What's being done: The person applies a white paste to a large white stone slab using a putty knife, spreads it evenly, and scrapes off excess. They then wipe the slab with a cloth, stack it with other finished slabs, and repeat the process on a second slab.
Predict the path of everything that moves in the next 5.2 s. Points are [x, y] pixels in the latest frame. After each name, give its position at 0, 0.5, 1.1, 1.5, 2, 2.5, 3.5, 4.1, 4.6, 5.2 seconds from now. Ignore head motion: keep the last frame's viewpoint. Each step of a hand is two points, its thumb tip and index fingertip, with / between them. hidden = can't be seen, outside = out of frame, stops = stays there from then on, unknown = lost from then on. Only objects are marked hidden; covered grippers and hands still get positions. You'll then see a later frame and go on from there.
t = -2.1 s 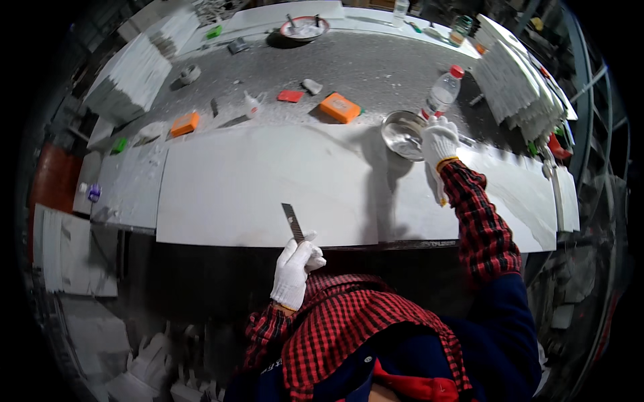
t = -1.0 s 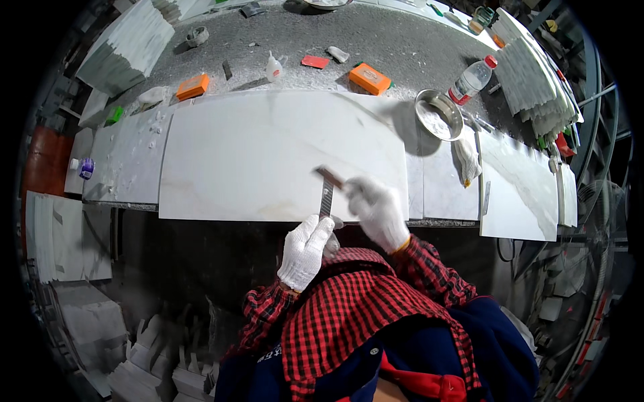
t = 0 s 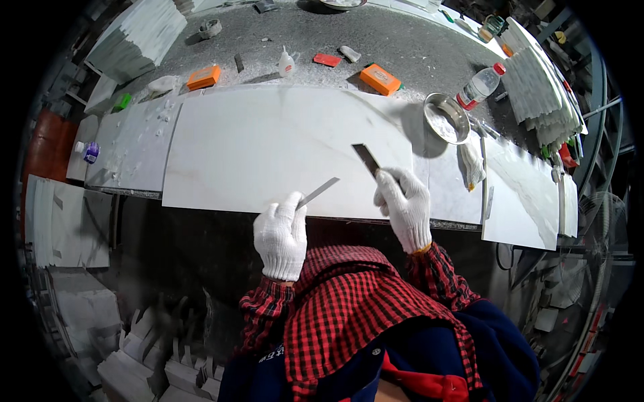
large white marble slab: [292, 149] [292, 149] [292, 149] [292, 149] [292, 149] [292, 149] [289, 156] [283, 178] [280, 187] [291, 181]
thin metal scraper blade: [318, 192] [283, 189] [332, 194] [342, 197] hidden hidden [452, 138] stops
thin metal scraper blade: [366, 160] [331, 206] [463, 129] stops
left hand: [299, 207]/[297, 195] [282, 199]/[277, 184] [331, 217]/[343, 220] [342, 220]/[356, 223] [397, 235]/[402, 224] [362, 216]/[352, 185] [167, 191]/[181, 204] [160, 226]/[174, 233] [162, 205]/[173, 211] [165, 210]/[170, 210]
right hand: [382, 174]/[377, 176] [353, 214]/[348, 215] [470, 141]/[469, 132] [472, 143]/[475, 125] [435, 181]/[428, 176] [451, 136]/[458, 138] [398, 200]/[415, 194] [388, 224]/[410, 222] [404, 230]/[423, 228] [187, 185]/[190, 155]

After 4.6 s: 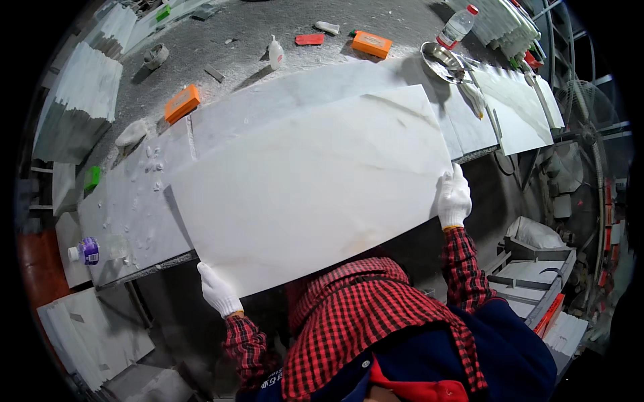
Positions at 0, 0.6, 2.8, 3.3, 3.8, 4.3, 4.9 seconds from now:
thin metal scraper blade: [464, 81] [464, 81] [467, 82] [463, 108] [343, 208] [307, 213] [309, 205]
right hand: [446, 173]/[457, 165] [224, 225]/[211, 192] [465, 88]/[467, 75] [473, 120]/[470, 120] [356, 221]/[352, 201] [328, 222]/[320, 205] [325, 219]/[318, 199]

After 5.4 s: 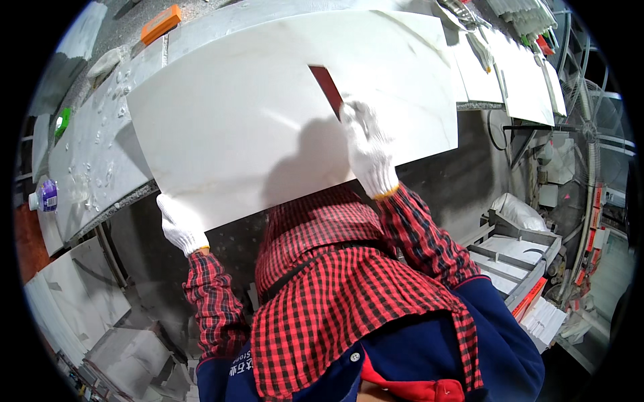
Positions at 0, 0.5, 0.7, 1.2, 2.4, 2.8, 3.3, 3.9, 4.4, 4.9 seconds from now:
thin metal scraper blade: [328, 91] [234, 177] [212, 167] [196, 168] [354, 137] [312, 146] [338, 131] [338, 169] [318, 157] [300, 144]
left hand: [158, 195]/[169, 194] [158, 197]/[166, 195] [165, 198]/[152, 193] [194, 192]/[175, 185] [161, 194]/[168, 197] [162, 193]/[164, 196] [162, 193]/[166, 195] [163, 192]/[167, 195] stops
right hand: [343, 115]/[345, 103] [254, 184]/[251, 195] [235, 173]/[233, 182] [218, 178]/[217, 177] [362, 163]/[364, 149] [338, 172]/[331, 147] [347, 159]/[339, 130] [356, 188]/[349, 166] [340, 181]/[329, 159] [330, 160]/[307, 134]

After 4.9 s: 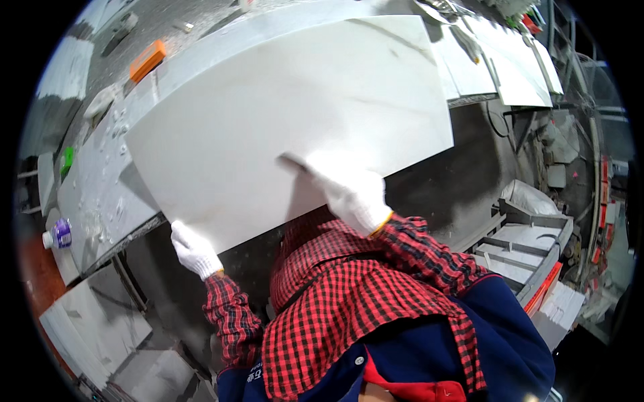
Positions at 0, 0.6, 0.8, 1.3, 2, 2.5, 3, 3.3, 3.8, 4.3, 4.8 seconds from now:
large white marble slab: [292, 121] [293, 122] [297, 121] [293, 128] [298, 135] stops
thin metal scraper blade: [296, 166] [282, 174] [287, 186] [276, 69] [313, 66] [456, 25] [446, 20] [440, 19] [444, 20] [439, 20] [439, 20]
left hand: [174, 223]/[182, 225] [176, 224]/[183, 225] [177, 222]/[186, 222] [178, 224]/[189, 226] [182, 227]/[191, 228] [222, 178]/[197, 163] [139, 201]/[122, 200] [235, 136]/[222, 112] [277, 106]/[275, 74] [289, 111]/[289, 82] [318, 130]/[315, 106]
right hand: [327, 177]/[301, 155] [315, 182]/[295, 163] [327, 186]/[305, 174] [302, 90]/[293, 64] [342, 86]/[330, 63] [466, 33]/[462, 28] [455, 27]/[451, 24] [450, 25]/[447, 24] stops

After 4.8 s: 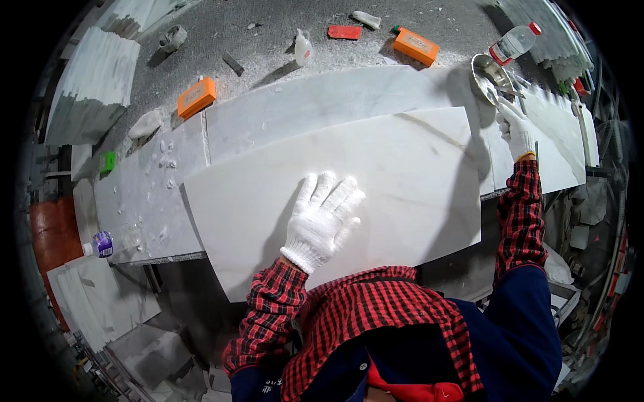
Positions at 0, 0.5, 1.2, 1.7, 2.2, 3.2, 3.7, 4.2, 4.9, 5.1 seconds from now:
large white marble slab: [342, 199] [342, 208] [340, 203] [335, 193] [284, 214] [201, 264] [175, 274] [155, 300] [125, 260] [121, 249]
thin metal scraper blade: [493, 94] [507, 103] hidden hidden hidden hidden hidden hidden hidden hidden
left hand: [356, 218]/[358, 193] [209, 218]/[194, 206] [204, 263]/[220, 258] [212, 256]/[222, 251] [187, 285]/[194, 273] [154, 319]/[160, 305] [141, 316]/[149, 305] [143, 332]/[149, 326] [138, 327]/[145, 325] [127, 318]/[133, 315]
right hand: [502, 105]/[497, 99] [516, 111]/[508, 116] [496, 163]/[493, 151] [498, 144]/[481, 137] [476, 192]/[464, 161] [196, 240]/[211, 209] [130, 267]/[139, 249] [92, 286]/[99, 288] [73, 222]/[82, 218] [76, 199]/[86, 195]

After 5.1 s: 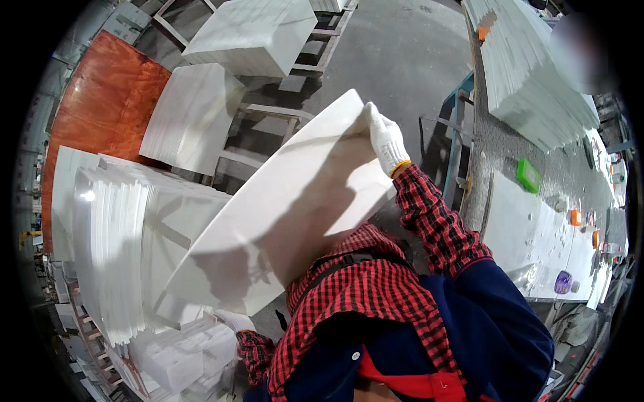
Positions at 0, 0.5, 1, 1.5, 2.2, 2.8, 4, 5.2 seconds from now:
large white marble slab: [282, 213] [306, 142] [312, 109] [330, 68] [343, 33] [339, 15] [331, 26] [325, 46]
left hand: [216, 311]/[221, 305] [203, 211]/[209, 216] [208, 144]/[215, 153] [224, 123]/[230, 137] [251, 104]/[254, 107] [241, 70]/[254, 66] [301, 81]/[304, 79] [306, 90]/[305, 88]
right hand: [369, 105]/[365, 115] [423, 74]/[419, 91] [439, 78]/[438, 88] [417, 40]/[414, 37] outside outside outside [327, 5]/[328, 11]

